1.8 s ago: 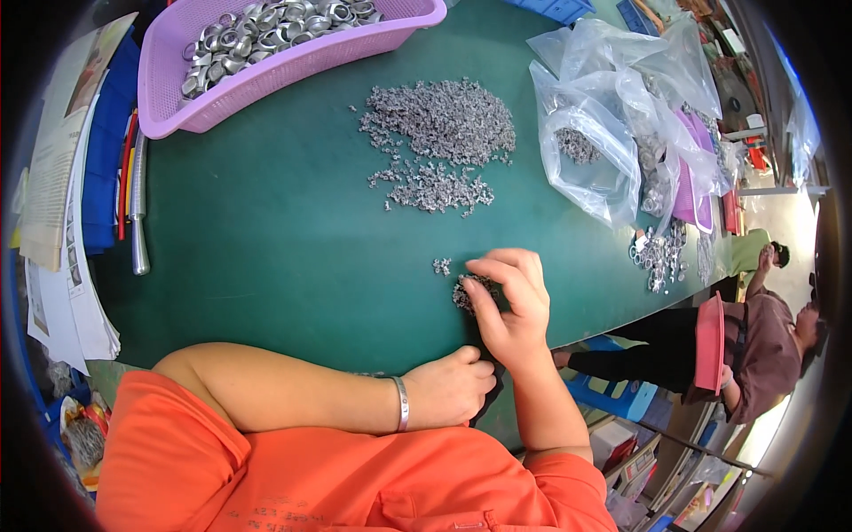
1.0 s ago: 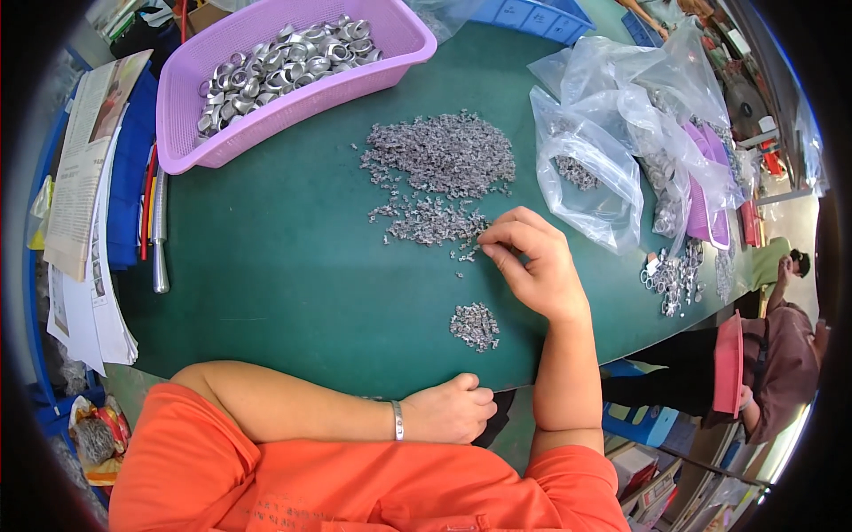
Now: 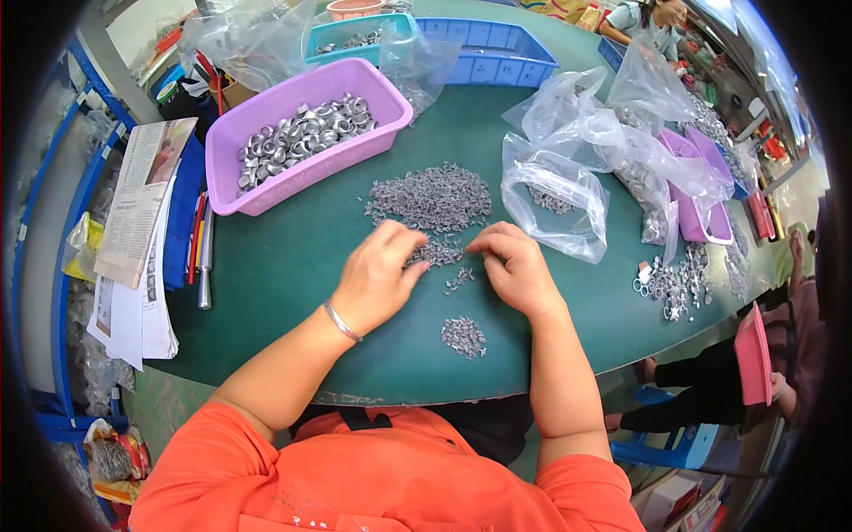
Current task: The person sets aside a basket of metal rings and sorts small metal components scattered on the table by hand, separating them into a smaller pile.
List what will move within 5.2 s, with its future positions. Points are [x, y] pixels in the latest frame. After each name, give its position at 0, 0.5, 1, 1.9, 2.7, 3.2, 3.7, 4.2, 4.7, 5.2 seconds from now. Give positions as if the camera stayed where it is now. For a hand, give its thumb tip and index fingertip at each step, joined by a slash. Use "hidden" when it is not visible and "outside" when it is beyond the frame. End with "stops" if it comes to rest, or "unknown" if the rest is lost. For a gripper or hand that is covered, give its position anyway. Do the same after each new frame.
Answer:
bunch of small gray metal components: [437, 251] [442, 252] [438, 273] [450, 284] [451, 284] [446, 295] [450, 296] [447, 293] [439, 298] [453, 289]
left hand: [425, 271]/[419, 244] [413, 247]/[405, 219] [428, 272]/[434, 259] [420, 270]/[425, 263] [429, 299]/[430, 296] [437, 300]/[438, 297] [429, 301]/[430, 299] [423, 294]/[421, 295] stops
right hand: [482, 263]/[468, 254] [467, 258]/[464, 245] [470, 268]/[452, 267] [471, 280]/[463, 274] [473, 288]/[468, 281] [459, 297]/[455, 288] [472, 301]/[465, 296] [463, 294]/[457, 285] [457, 299]/[452, 293] [472, 300]/[468, 294]

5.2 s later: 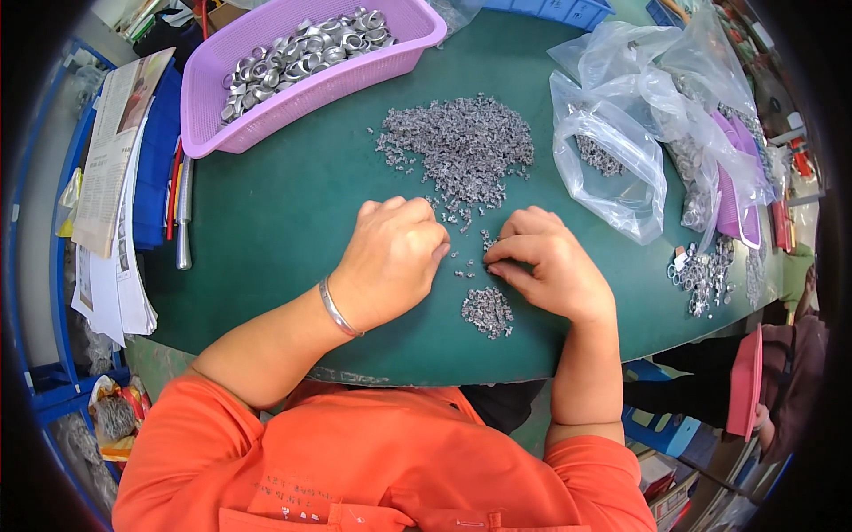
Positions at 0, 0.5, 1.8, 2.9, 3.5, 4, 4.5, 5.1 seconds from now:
left hand: [438, 248]/[439, 247] [439, 256]/[445, 254] [459, 270]/[464, 265] [471, 264]/[470, 260] [484, 255]/[480, 249] [458, 233]/[462, 224] [402, 308]/[408, 301] [407, 346]/[413, 340]
right hand: [499, 264]/[496, 257] [494, 272]/[492, 264] [496, 251]/[498, 241] [491, 249]/[489, 233] [505, 242]/[499, 231] [499, 221]/[490, 218] [509, 238]/[501, 230] [510, 245]/[506, 236]

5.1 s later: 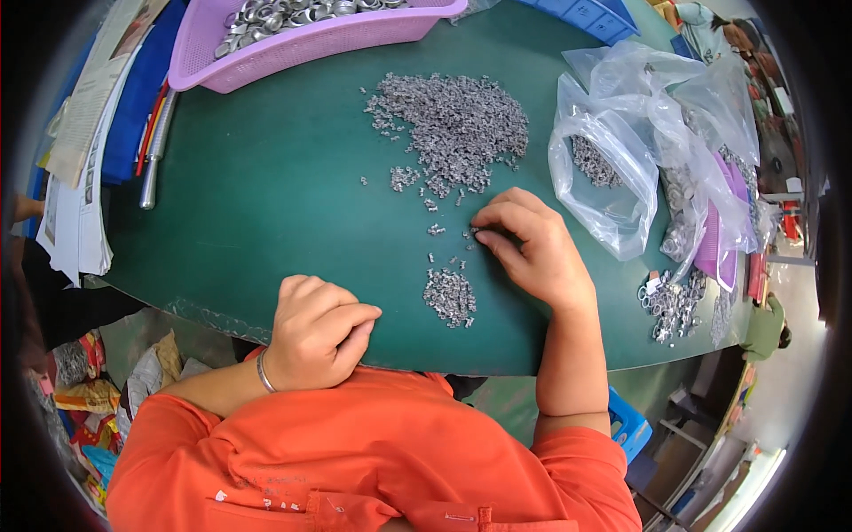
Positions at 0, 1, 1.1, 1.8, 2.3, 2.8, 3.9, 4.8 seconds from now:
bunch of small gray metal components: [470, 237] [470, 243] [477, 242] [468, 247] [467, 255] [466, 263] [467, 232] [448, 223]
right hand: [489, 235]/[487, 225] [507, 237]/[504, 228] [498, 241]/[495, 232] [481, 244]/[478, 235] [525, 223]/[520, 215] [482, 257]/[477, 249] [497, 223]/[497, 214] [481, 238]/[447, 211]

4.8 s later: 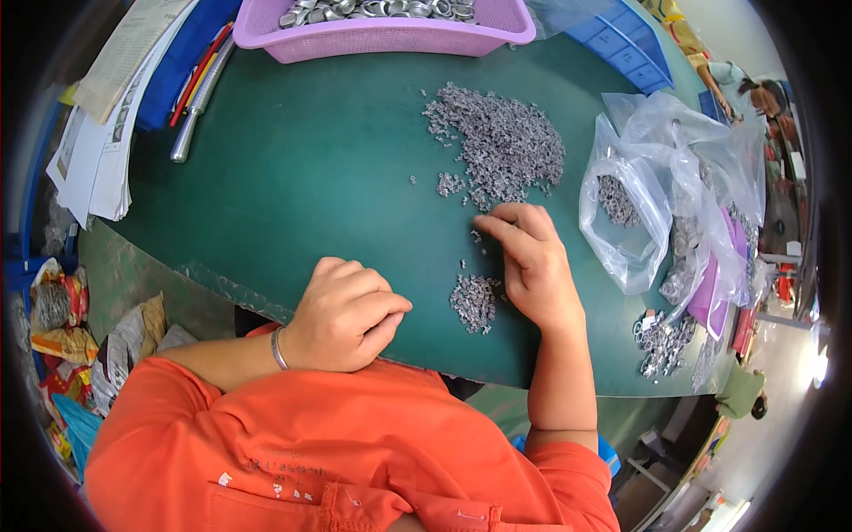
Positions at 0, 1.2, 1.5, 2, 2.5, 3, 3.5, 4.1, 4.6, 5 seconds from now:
bunch of small gray metal components: [477, 231] [479, 244] [480, 243] [469, 253] [470, 253] [470, 253] [470, 253] [458, 267] [468, 238] [473, 242]
right hand: [504, 250]/[479, 220] [497, 246]/[501, 240] [493, 248]/[496, 240] [482, 257]/[484, 248] [501, 249]/[503, 240] [519, 247]/[520, 238] [503, 272]/[505, 264] [488, 277]/[459, 255] [498, 249]/[472, 220] [499, 252]/[501, 239]

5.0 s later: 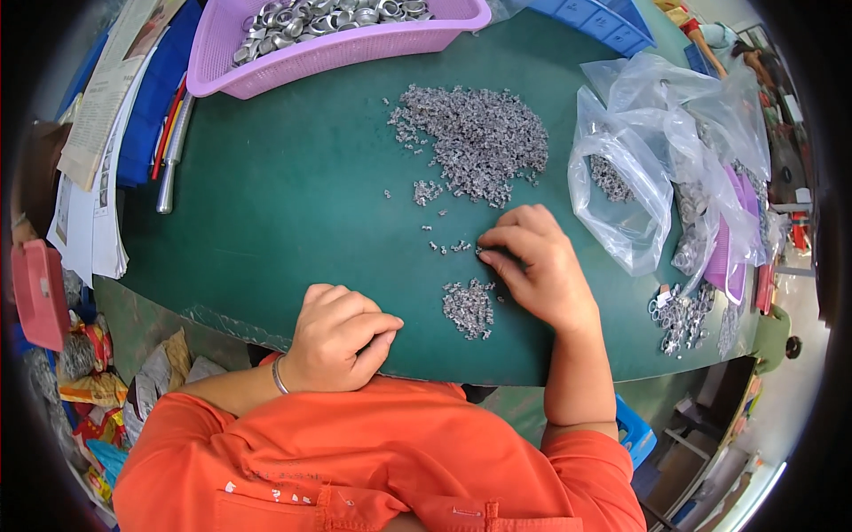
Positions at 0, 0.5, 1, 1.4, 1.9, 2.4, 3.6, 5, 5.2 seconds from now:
bunch of small gray metal components: [462, 247] [453, 249] [483, 247] [487, 253] [475, 252] [486, 254] [446, 257] [458, 248] [464, 251]
left hand: [384, 330]/[391, 326] [380, 329]/[389, 326] [458, 250]/[472, 244] [470, 249]/[481, 245] [450, 231]/[464, 228] [468, 248]/[480, 241] [434, 265]/[440, 248] [436, 227]/[438, 228] [438, 233]/[443, 235]
right hand: [492, 253]/[492, 240] [497, 251]/[500, 235] [512, 248]/[521, 237] [520, 236]/[523, 226] [512, 254]/[514, 244] [508, 265]/[505, 256] [474, 261]/[472, 248] [490, 266]/[489, 257] [486, 257]/[478, 245]

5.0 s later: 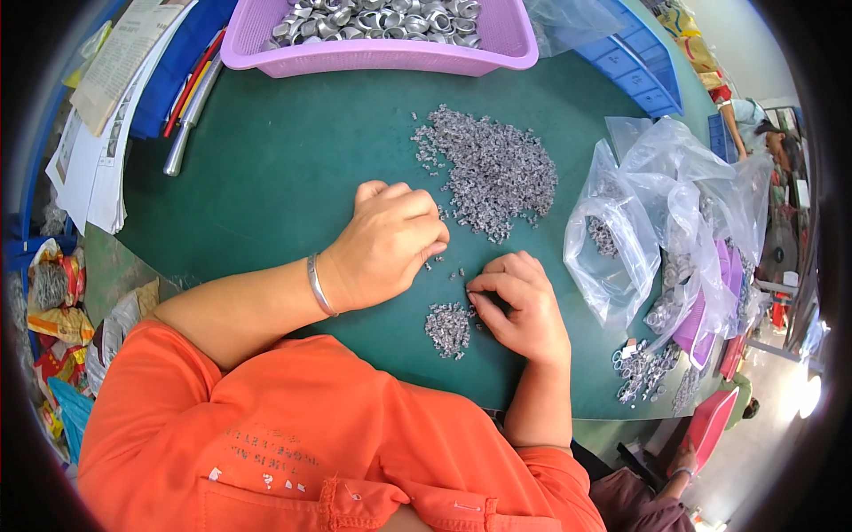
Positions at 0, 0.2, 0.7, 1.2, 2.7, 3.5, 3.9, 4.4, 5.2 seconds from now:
bunch of small gray metal components: [450, 269] [456, 272] [435, 255] [452, 263] [448, 256] [430, 238] [440, 256] [440, 262] [439, 254]
left hand: [435, 245]/[437, 248] [435, 252]/[440, 256] [423, 233]/[425, 233] [431, 261]/[426, 267] [422, 240]/[427, 240] [412, 229]/[429, 215] [414, 237]/[424, 229] [417, 233]/[428, 231] [425, 218]/[436, 217]
right hand: [476, 292]/[477, 284] [475, 282]/[470, 270] [468, 284]/[458, 272] [484, 264]/[484, 254] [487, 259]/[480, 246] [461, 268]/[437, 233] [481, 267]/[473, 249] [468, 263]/[468, 258] [475, 260]/[477, 252]

